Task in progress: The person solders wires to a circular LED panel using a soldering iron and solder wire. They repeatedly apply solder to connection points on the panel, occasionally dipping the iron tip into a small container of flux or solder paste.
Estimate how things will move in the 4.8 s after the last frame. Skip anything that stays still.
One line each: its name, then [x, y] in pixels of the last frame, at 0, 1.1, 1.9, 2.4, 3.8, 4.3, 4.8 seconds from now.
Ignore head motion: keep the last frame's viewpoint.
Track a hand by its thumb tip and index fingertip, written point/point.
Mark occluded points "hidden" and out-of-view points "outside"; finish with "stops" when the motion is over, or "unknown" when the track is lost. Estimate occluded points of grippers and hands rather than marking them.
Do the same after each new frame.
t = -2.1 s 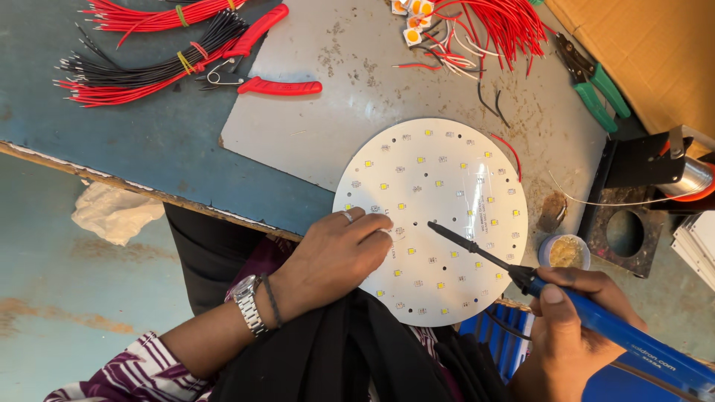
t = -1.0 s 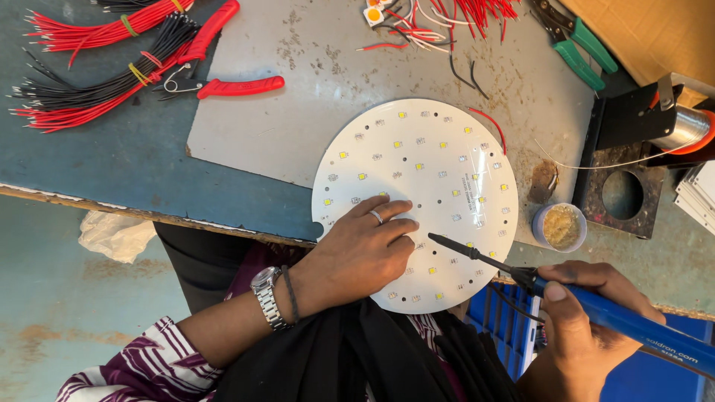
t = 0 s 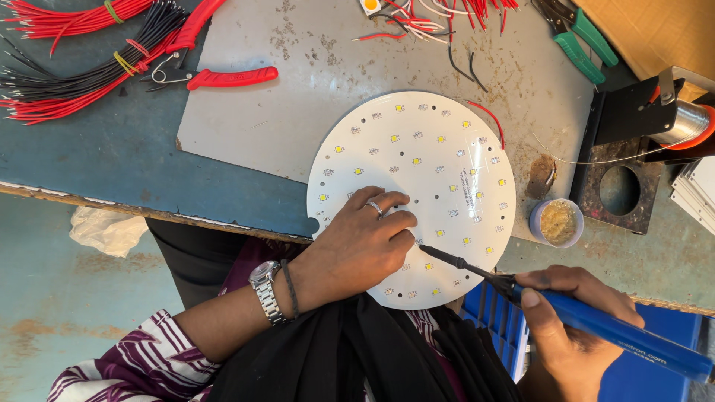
blue soldering iron: [565, 307] [565, 305] [568, 311] [587, 309] [434, 270] [435, 267] [454, 268]
round white LED panel: [411, 200] [410, 199] [411, 199] [411, 174] stops
short piece of solder wire: [416, 240] [416, 241] hidden hidden [401, 279] stops
left hand: [395, 251]/[393, 245] [397, 252]/[400, 241] [398, 249]/[401, 240] [391, 228]/[397, 222] [401, 278]/[403, 286] [372, 279]/[379, 273] [372, 279]/[377, 271]
right hand: [529, 291]/[533, 277] [528, 289]/[532, 278] [530, 299]/[535, 284] [559, 295]/[563, 284] [405, 285]/[426, 280] [404, 284]/[425, 282] [425, 280]/[442, 276]

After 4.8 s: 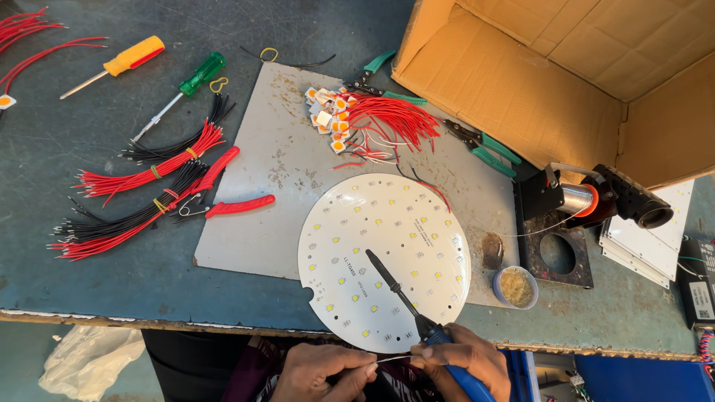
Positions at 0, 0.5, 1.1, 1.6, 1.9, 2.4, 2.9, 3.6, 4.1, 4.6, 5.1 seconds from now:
blue soldering iron: [438, 341] [534, 307] [554, 281] [564, 282] [537, 268] [520, 258] [528, 264] [519, 254] [534, 263] [532, 277] [504, 267]
round white LED panel: [384, 262] [385, 263] [370, 283] stops
short piece of solder wire: [391, 358] hidden hidden [390, 237] [391, 235] [391, 236] [393, 236] [392, 237] [392, 238] [383, 239] [378, 248]
left hand: [368, 368]/[371, 359] [387, 280]/[382, 269] [361, 246]/[355, 243] [372, 245]/[365, 245] [375, 243]/[370, 242] [376, 245]/[371, 243] [378, 245]/[376, 238] [378, 246]/[379, 239] [379, 245]/[373, 244] [371, 246]/[360, 247] [367, 256]/[357, 258]
right hand: [415, 358]/[429, 350] [516, 317]/[530, 306] [558, 303]/[560, 278] [565, 272]/[560, 275] [527, 255]/[526, 256] [508, 244]/[508, 243] [512, 253]/[512, 252] [503, 243]/[503, 241] [519, 251]/[519, 251] [518, 264]/[517, 261] [490, 254]/[491, 249]

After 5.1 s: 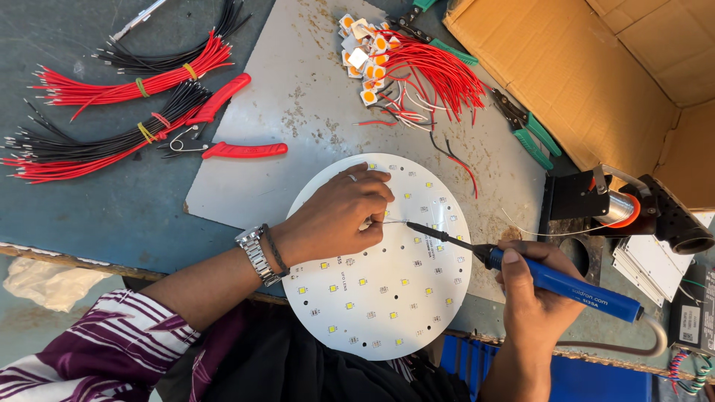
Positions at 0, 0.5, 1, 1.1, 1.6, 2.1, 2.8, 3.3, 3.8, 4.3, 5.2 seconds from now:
blue soldering iron: [523, 267] [521, 262] [524, 262] [522, 260] [524, 259] [534, 266] [522, 257] [531, 261] [537, 260] [576, 293] [570, 271]
short piece of solder wire: [391, 222] [391, 222] [392, 221] [392, 221] [393, 221] [394, 221] [391, 221] [393, 221] [394, 220] [418, 238] [439, 218]
left hand: [377, 228]/[366, 229] [378, 226]/[368, 229] [377, 225]/[366, 229] [377, 225]/[366, 229] [376, 226]/[367, 229] [377, 226]/[367, 229] [377, 226]/[368, 229] [380, 225]/[373, 224] [379, 225]/[371, 224] [398, 243]/[393, 242] [425, 220]/[419, 223]
right hand: [511, 251]/[513, 246] [510, 248]/[510, 241] [515, 246]/[514, 241] [512, 244]/[512, 238] [514, 242]/[515, 236] [522, 251]/[520, 246] [510, 240]/[511, 235] [519, 245]/[518, 238] [524, 242]/[521, 241] [568, 273]/[564, 275] [562, 255]/[562, 251]

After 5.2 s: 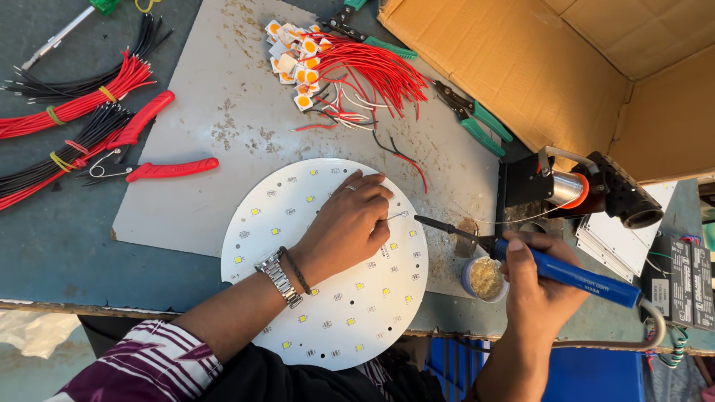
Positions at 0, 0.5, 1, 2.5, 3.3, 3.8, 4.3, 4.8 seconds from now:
blue soldering iron: [526, 257] [516, 239] [524, 245] [549, 273] [547, 284] [538, 276] [546, 282] [538, 273]
short piece of solder wire: [394, 217] [396, 217] [398, 215] [404, 225] [417, 250] [416, 249] [417, 249] [404, 251]
left hand: [380, 220]/[374, 224] [387, 221]/[386, 216] [386, 220]/[388, 208] [390, 231]/[390, 220] [406, 254]/[405, 242] [408, 253]/[406, 241] [409, 256]/[408, 239] [409, 249]/[408, 239]
right hand: [517, 242]/[518, 237] [502, 224]/[503, 219] [511, 228]/[514, 225] [535, 255]/[535, 254] [537, 267]/[538, 265] [528, 260]/[528, 258] [535, 265]/[535, 263] [527, 257]/[527, 255]

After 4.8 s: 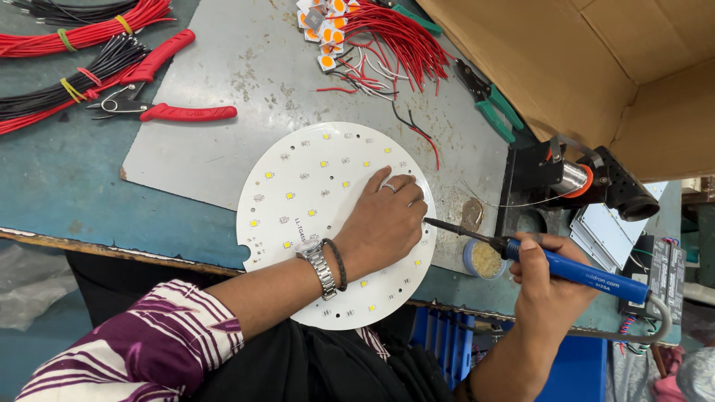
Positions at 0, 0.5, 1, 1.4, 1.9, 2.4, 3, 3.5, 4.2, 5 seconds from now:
blue soldering iron: [536, 256] [549, 269] [545, 279] [525, 282] [498, 278] [486, 268] [497, 275] [486, 268] [498, 277] [497, 269]
short piece of solder wire: [410, 224] [396, 223] [380, 223] [385, 237] [378, 231] [377, 232] [376, 233] hidden hidden [372, 229]
left hand: [414, 224]/[413, 214] [416, 223]/[414, 210] [370, 222]/[372, 215] [378, 242]/[373, 240] [366, 238]/[357, 241] [367, 236]/[357, 240] [357, 242]/[361, 238] [362, 240]/[356, 240] [362, 234]/[355, 237] [360, 231]/[361, 227]
right hand: [528, 240]/[528, 239] [541, 251]/[539, 248] [540, 263]/[538, 260] [515, 266]/[514, 262] [480, 262]/[484, 253] [467, 251]/[471, 243] [478, 258]/[480, 250] [468, 253]/[471, 243] [479, 260]/[483, 252] [480, 253]/[481, 246]

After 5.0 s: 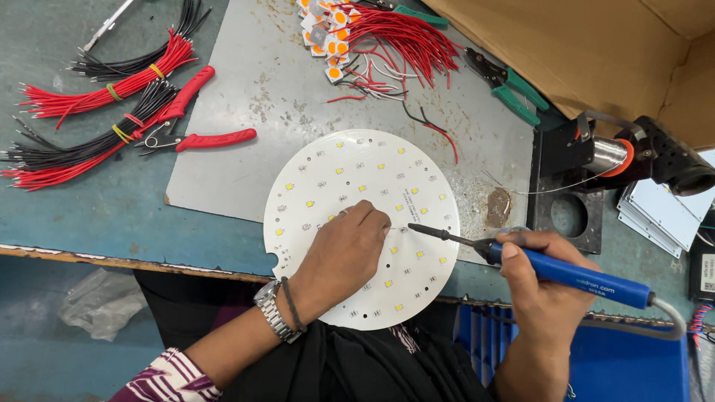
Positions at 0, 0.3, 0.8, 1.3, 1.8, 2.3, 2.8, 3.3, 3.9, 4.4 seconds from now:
blue soldering iron: [528, 260] [522, 259] [542, 270] [550, 275] [535, 281] [515, 270] [512, 263] [481, 281] [442, 315] [429, 312]
short piece of solder wire: [394, 229] [395, 231] [394, 231] [385, 235] [399, 237] [392, 234] [432, 275] [438, 287] [402, 321] [393, 322]
left hand: [383, 232]/[384, 228] [384, 234]/[384, 229] [383, 236]/[381, 235] [377, 243]/[374, 240] [390, 242]/[388, 239] [383, 238]/[379, 233] [424, 274]/[423, 273] [431, 291]/[432, 287] [395, 342]/[398, 326] [372, 336]/[383, 321]
right hand: [508, 244]/[509, 237] [500, 243]/[502, 234] [519, 253]/[520, 246] [531, 259]/[532, 255] [518, 265]/[519, 255] [497, 256]/[499, 248] [491, 285]/[503, 264] [439, 293]/[467, 285] [402, 339]/[435, 331] [394, 333]/[423, 326]

